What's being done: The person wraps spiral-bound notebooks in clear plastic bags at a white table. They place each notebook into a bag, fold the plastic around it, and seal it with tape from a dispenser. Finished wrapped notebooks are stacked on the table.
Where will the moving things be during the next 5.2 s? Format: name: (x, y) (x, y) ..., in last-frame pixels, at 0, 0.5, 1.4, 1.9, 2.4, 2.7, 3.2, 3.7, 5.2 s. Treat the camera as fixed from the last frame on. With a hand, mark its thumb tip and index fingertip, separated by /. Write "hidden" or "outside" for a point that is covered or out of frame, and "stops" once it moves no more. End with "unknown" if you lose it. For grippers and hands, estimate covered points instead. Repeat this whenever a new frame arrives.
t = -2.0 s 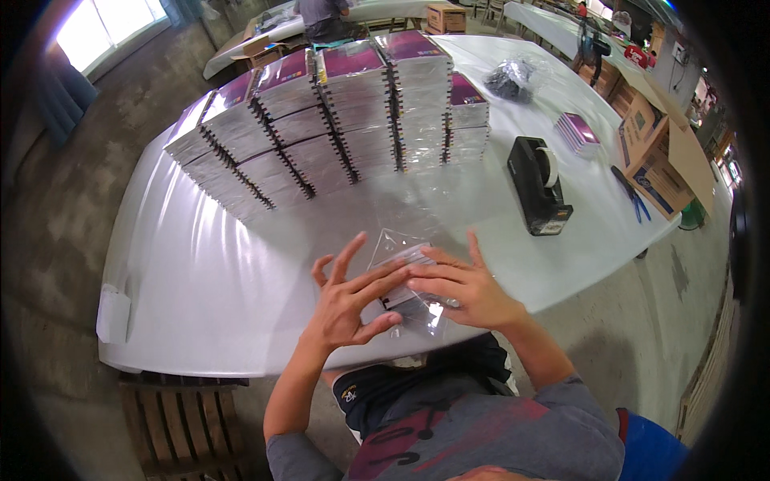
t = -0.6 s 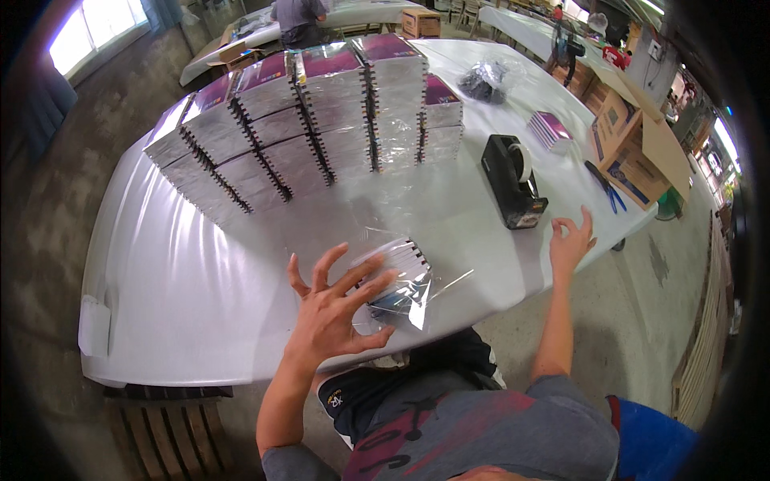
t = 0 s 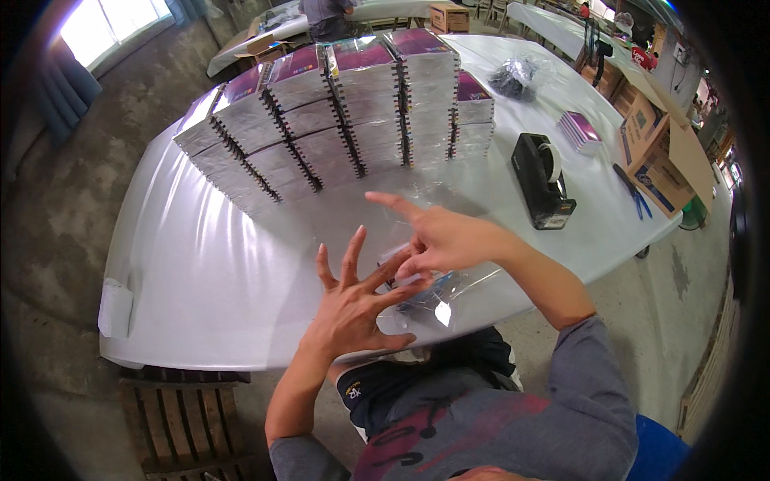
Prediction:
left hand: (409, 341)/(426, 284) (424, 289)/(427, 277) (403, 252)/(400, 246) (422, 290)/(363, 214) (417, 295)/(423, 271) (419, 293)/(424, 272) (417, 293)/(421, 271) (417, 297)/(422, 274) (423, 305)/(426, 248)
right hand: (408, 272)/(376, 197) (467, 277)/(445, 250) (415, 251)/(414, 245) (426, 255)/(422, 254) (521, 230)/(515, 206) (560, 186)/(561, 193) (581, 204)/(571, 208) (580, 233)/(580, 228) (425, 289)/(424, 300)

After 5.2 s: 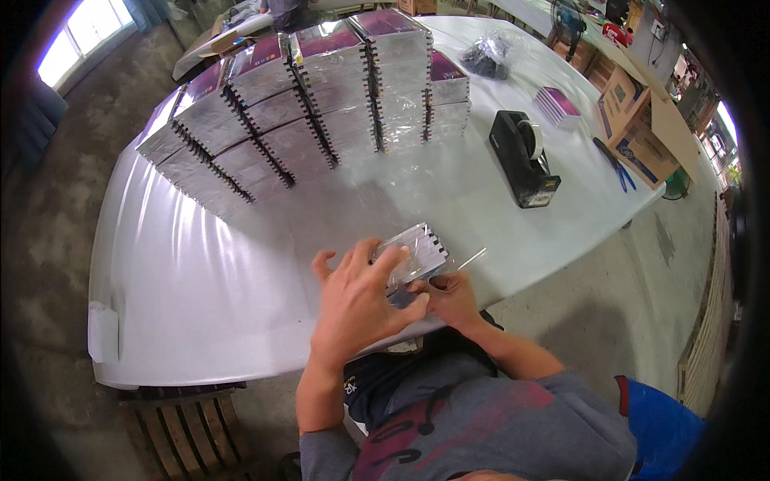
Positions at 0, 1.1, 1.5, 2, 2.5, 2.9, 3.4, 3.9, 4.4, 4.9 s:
left hand: (411, 297)/(409, 238) (413, 287)/(358, 233) (386, 315)/(337, 243) (394, 336)/(364, 260) (390, 312)/(403, 260) (381, 307)/(402, 263) (383, 312)/(418, 267) (383, 310)/(419, 268) (382, 312)/(420, 270) (370, 324)/(419, 270)
right hand: (411, 279)/(411, 290) (437, 280)/(428, 215) (485, 251)/(480, 190) (438, 306)/(422, 253) (445, 309)/(409, 284) (403, 227)/(390, 219) (523, 151)/(525, 141) (546, 166)/(537, 174) (549, 197)/(546, 196) (455, 236)/(423, 156)

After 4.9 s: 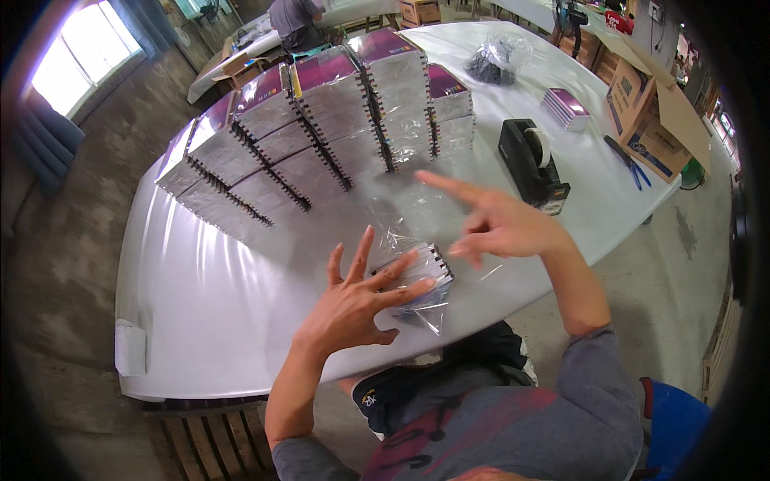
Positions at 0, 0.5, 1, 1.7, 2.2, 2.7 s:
left hand: (387, 340)/(432, 290) (383, 340)/(431, 287) (410, 312)/(415, 289) (414, 289)/(403, 277) (409, 257)/(397, 236) (410, 253)/(406, 252)
right hand: (464, 257)/(431, 179) (462, 265)/(419, 197) (429, 280)/(419, 281) (415, 280)/(432, 199) (415, 263)/(427, 190) (428, 253)/(418, 206)

